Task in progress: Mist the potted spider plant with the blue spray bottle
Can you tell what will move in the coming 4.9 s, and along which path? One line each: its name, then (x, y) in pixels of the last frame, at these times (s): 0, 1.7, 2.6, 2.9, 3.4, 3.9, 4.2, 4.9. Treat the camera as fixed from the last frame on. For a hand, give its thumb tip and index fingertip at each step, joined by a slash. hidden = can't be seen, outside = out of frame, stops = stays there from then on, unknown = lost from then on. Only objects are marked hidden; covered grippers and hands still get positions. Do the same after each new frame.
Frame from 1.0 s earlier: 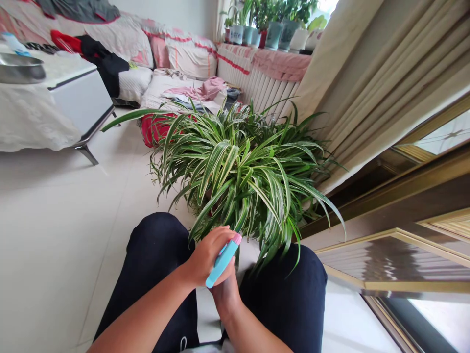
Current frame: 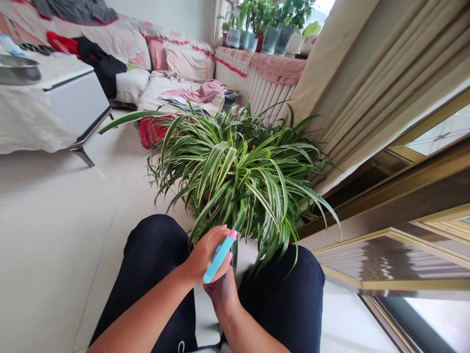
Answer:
blue spray bottle with pink nozzle: (220, 259) (242, 271) (256, 275) (253, 280) (250, 279) (241, 277) stops
left hand: (228, 254)/(237, 238) (235, 303)/(252, 247) (235, 289)/(232, 265) (233, 292)/(230, 270) (231, 290)/(230, 269) (225, 291)/(224, 267) (226, 288)/(224, 269) (225, 283)/(225, 259)

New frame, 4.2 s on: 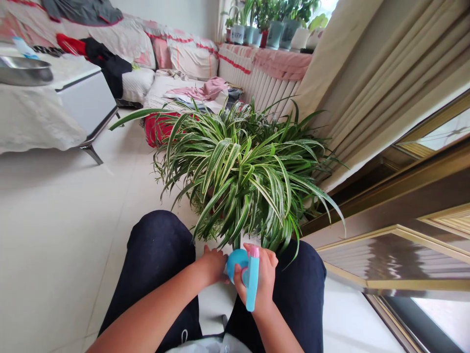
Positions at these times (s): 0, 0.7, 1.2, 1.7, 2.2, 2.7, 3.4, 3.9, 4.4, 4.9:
blue spray bottle with pink nozzle: (244, 270) (245, 267) (245, 270) (255, 260) (281, 241) (283, 241) (271, 235) (269, 232) (267, 235) (272, 237)
left hand: (229, 280)/(228, 263) (228, 276)/(228, 253) (227, 286)/(231, 253) unknown
right hand: (240, 264)/(244, 248) (238, 261)/(246, 243) (242, 259)/(244, 246) (248, 246)/(261, 220) (286, 215)/(282, 201) (289, 217)/(284, 205) (278, 214)/(272, 205) (272, 212)/(273, 194) (270, 217)/(266, 202) (277, 217)/(270, 212)

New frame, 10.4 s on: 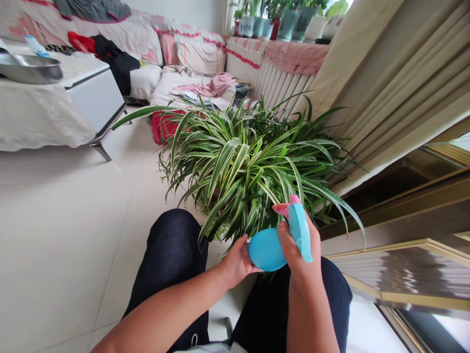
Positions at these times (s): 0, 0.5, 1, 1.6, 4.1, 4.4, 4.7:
blue spray bottle with pink nozzle: (277, 244) (277, 242) (278, 246) (277, 244) (292, 268) (290, 261) (284, 258)
right hand: (282, 222)/(275, 209) (282, 222)/(276, 207) (282, 223)/(275, 214) (282, 223)/(275, 209) (296, 240)/(289, 225) (293, 234)/(287, 216) (284, 230)/(280, 218)

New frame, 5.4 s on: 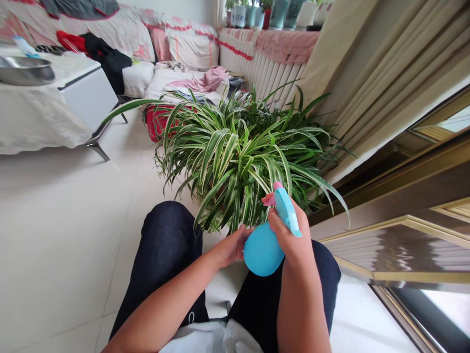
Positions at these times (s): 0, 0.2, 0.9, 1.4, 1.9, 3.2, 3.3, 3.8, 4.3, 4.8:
blue spray bottle with pink nozzle: (269, 240) (269, 243) (269, 245) (272, 235) (273, 242) (274, 242) (275, 242) (278, 244) (280, 250) (277, 246)
left hand: (247, 223)/(264, 233) (249, 225)/(265, 237) (251, 228)/(269, 239) (240, 218)/(255, 225) (250, 228)/(268, 235) (252, 234)/(264, 232) (250, 233)/(262, 231) (251, 235)/(266, 231) (255, 240)/(270, 237) (253, 237)/(268, 234)
right hand: (270, 211)/(265, 201) (269, 213)/(264, 204) (269, 213)/(264, 198) (279, 207)/(275, 195) (273, 210)/(269, 196) (277, 212)/(273, 201) (280, 213)/(275, 203) (280, 216)/(275, 202) (283, 220)/(277, 213) (281, 215)/(275, 203)

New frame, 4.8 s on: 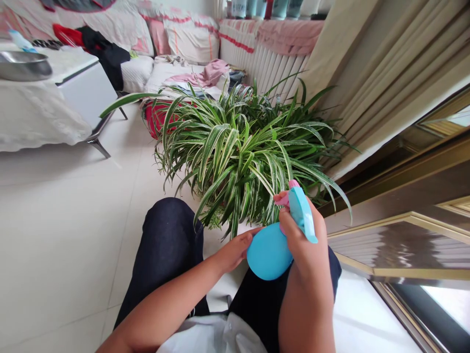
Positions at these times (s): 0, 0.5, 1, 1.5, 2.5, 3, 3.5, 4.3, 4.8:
right hand: (281, 211)/(276, 199) (281, 209)/(276, 201) (281, 213)/(275, 205) (278, 213)/(272, 198) (276, 212)/(270, 197) (278, 212)/(273, 199) (275, 211)/(270, 202) (275, 211)/(270, 196) (277, 215)/(271, 208)

